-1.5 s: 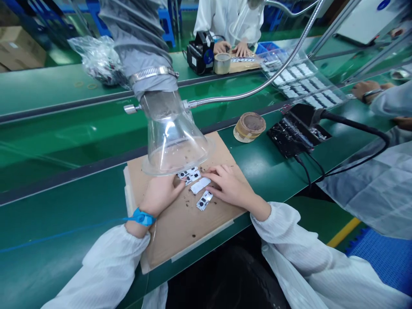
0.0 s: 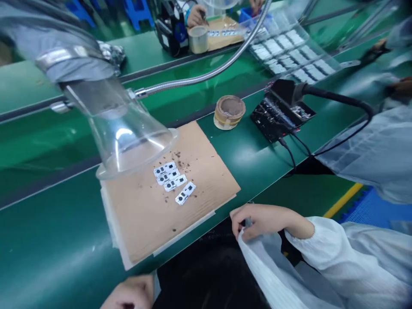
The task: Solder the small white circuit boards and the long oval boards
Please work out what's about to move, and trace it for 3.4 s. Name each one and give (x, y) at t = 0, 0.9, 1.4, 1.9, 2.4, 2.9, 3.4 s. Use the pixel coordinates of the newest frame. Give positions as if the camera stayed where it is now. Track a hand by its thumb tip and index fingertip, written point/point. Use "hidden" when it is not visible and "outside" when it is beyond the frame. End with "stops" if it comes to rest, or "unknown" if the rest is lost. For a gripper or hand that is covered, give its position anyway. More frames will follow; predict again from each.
thin solder wire: hidden hidden hidden (190, 301) (196, 294) (200, 299) hidden
left hand: (152, 303)/outside (197, 256)/(204, 262) (199, 257)/(202, 259) (198, 266)/(199, 263) (201, 267)/(204, 261) (199, 267)/(203, 261) (183, 257)/(186, 257)
right hand: (238, 245)/(238, 243) (212, 257)/(207, 258) (203, 263)/(198, 261) (204, 272)/(201, 270) (204, 269)/(199, 266) (209, 271)/(207, 269) (229, 236)/(223, 232)

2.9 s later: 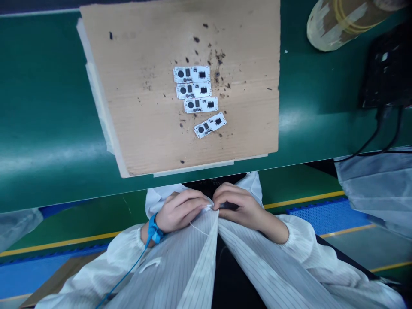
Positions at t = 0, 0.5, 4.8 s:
left hand: (202, 205)/(207, 202) (183, 188)/(184, 188) unknown
right hand: (214, 213)/(211, 210) (233, 190)/(228, 184) (228, 169)/(215, 163)

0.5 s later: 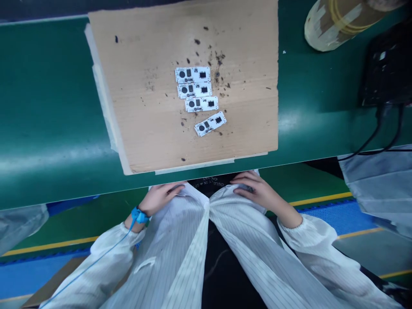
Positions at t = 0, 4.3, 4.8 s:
right hand: (234, 189)/(228, 183) (228, 167)/(216, 162) unknown

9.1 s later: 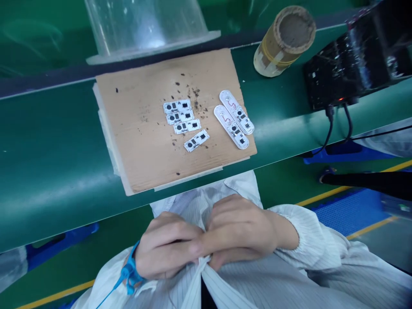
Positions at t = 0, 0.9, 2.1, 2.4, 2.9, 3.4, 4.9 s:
long white oval board: (232, 127) (232, 127) (232, 127) (234, 125) (218, 111) (225, 117) (225, 115)
long white oval board: (237, 112) (237, 112) (237, 112) (239, 111) (227, 105) (235, 112) (234, 109)
black soldering iron: hidden outside outside outside outside outside (307, 99)
thin solder wire: hidden hidden hidden hidden (160, 162) hidden (192, 135)
left hand: (206, 255)/(205, 253) outside (184, 119)/(175, 100) (191, 144)/(185, 106) (180, 108)/(181, 124) (221, 138)/(210, 148) (193, 134)/(179, 146)
right hand: (200, 266)/(195, 254) outside (196, 144)/(196, 136) (230, 131)/(235, 114) (218, 117)/(223, 107) (236, 139)/(233, 148) (301, 96)/(297, 91)

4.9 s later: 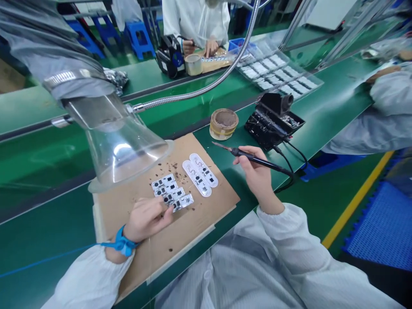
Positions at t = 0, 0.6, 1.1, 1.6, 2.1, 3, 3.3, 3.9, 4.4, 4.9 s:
black soldering iron: (246, 155) (234, 163) (233, 163) (233, 164) (232, 164) (233, 168) (237, 168) (229, 170) stops
thin solder wire: (173, 204) (183, 193) (185, 190) (187, 189) (186, 188) (186, 188) (182, 190) stops
left hand: (172, 204)/(162, 219) (172, 205)/(165, 218) (175, 202)/(168, 215) (178, 202)/(171, 213) (174, 200)/(167, 214) (175, 200)/(169, 213) (171, 201)/(166, 215) (170, 203)/(165, 218) (170, 203)/(165, 218) (172, 203)/(162, 219)
right hand: (241, 157)/(239, 151) (233, 156)/(233, 162) (230, 158)/(230, 162) (229, 158)/(230, 162) (229, 158)/(229, 163) (227, 165)/(226, 166) (235, 162)/(233, 165) (225, 163)/(225, 169) stops

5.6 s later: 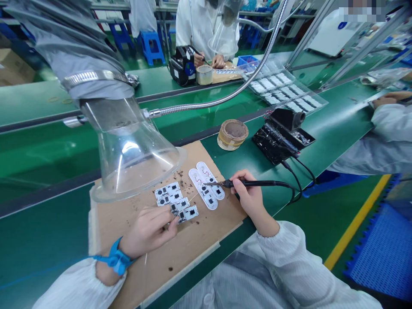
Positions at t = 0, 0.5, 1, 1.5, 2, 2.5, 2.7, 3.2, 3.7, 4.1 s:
black soldering iron: (237, 184) (238, 184) (235, 186) (233, 187) (232, 191) (237, 188) (237, 188) (236, 188) (240, 184) (243, 177)
left hand: (176, 214)/(167, 231) (173, 215)/(166, 232) (173, 215)/(164, 233) (172, 216)/(164, 233) (172, 214)/(163, 232) (175, 214)/(169, 228) stops
right hand: (233, 176)/(231, 182) (236, 177)/(234, 182) (233, 180)/(230, 184) (229, 184)/(226, 185) (228, 190)/(226, 191) (235, 184)/(232, 186) (233, 184)/(231, 186) (232, 185)/(230, 186) (238, 176)/(235, 182) (244, 173)/(237, 173)

